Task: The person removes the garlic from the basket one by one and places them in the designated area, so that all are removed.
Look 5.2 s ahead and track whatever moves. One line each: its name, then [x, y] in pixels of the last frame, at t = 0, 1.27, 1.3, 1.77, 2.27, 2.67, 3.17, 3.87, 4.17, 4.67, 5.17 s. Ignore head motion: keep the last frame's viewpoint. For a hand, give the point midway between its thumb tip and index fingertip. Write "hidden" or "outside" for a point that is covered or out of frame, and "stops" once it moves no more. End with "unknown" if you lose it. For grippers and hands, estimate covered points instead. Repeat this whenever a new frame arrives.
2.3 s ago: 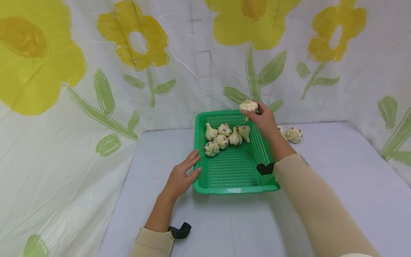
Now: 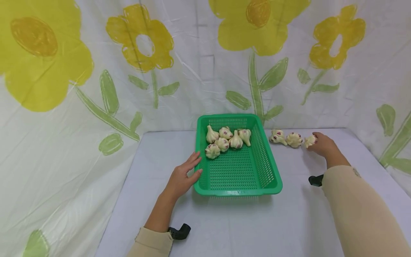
right hand: [309, 141] [305, 140] [306, 140] [304, 141] [304, 140] [305, 140] [300, 130] [255, 125] [246, 128] [234, 133] [231, 134]

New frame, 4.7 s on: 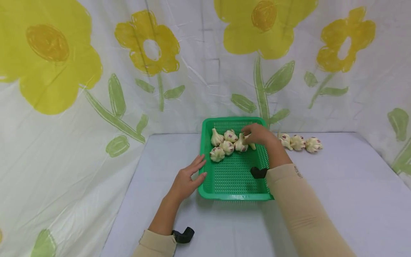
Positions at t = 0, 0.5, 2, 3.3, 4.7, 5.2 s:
white garlic bulb: [241, 144] [242, 146] [235, 150] stops
right hand: [239, 136] [236, 136] [232, 146] [234, 152] stops

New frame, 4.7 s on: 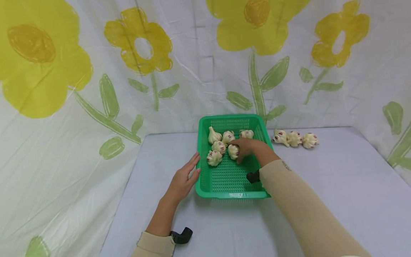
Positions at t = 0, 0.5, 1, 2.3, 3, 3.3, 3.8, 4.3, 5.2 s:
white garlic bulb: [234, 151] [233, 151] [231, 151] [227, 146] [225, 140] [224, 136] [224, 133] [225, 130] [256, 105]
right hand: [230, 153] [229, 153] [228, 153] [223, 148] [221, 140] [219, 137] [220, 132] [221, 129] [252, 105]

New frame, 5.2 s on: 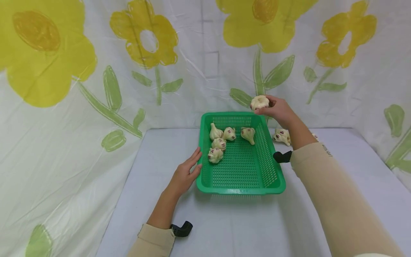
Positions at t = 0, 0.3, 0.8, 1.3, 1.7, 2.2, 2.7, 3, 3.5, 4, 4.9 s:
white garlic bulb: [259, 104] [285, 101] [311, 114] [332, 128] [331, 141] [324, 147] [324, 147] [324, 147] [325, 148] stops
right hand: [256, 103] [279, 100] [306, 114] [328, 128] [329, 144] [322, 149] [323, 149] [323, 149] [323, 149] [324, 148] [298, 130]

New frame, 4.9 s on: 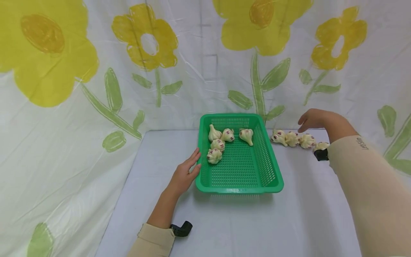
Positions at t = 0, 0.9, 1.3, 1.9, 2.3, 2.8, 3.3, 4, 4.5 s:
right hand: [295, 130] [239, 126] [237, 129] [235, 136] [236, 134] [236, 136] [236, 139] stops

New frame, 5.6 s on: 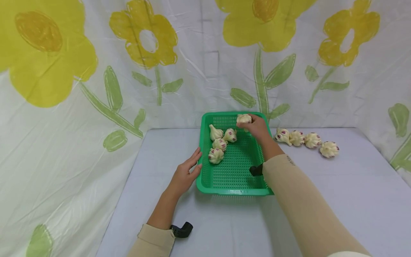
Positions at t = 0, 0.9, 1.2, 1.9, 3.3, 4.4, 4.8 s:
white garlic bulb: [244, 120] [243, 115] [246, 112] [270, 100] [285, 139] [282, 148] [284, 148]
right hand: [239, 118] [240, 113] [242, 110] [265, 98] [283, 140] [280, 148] [282, 148]

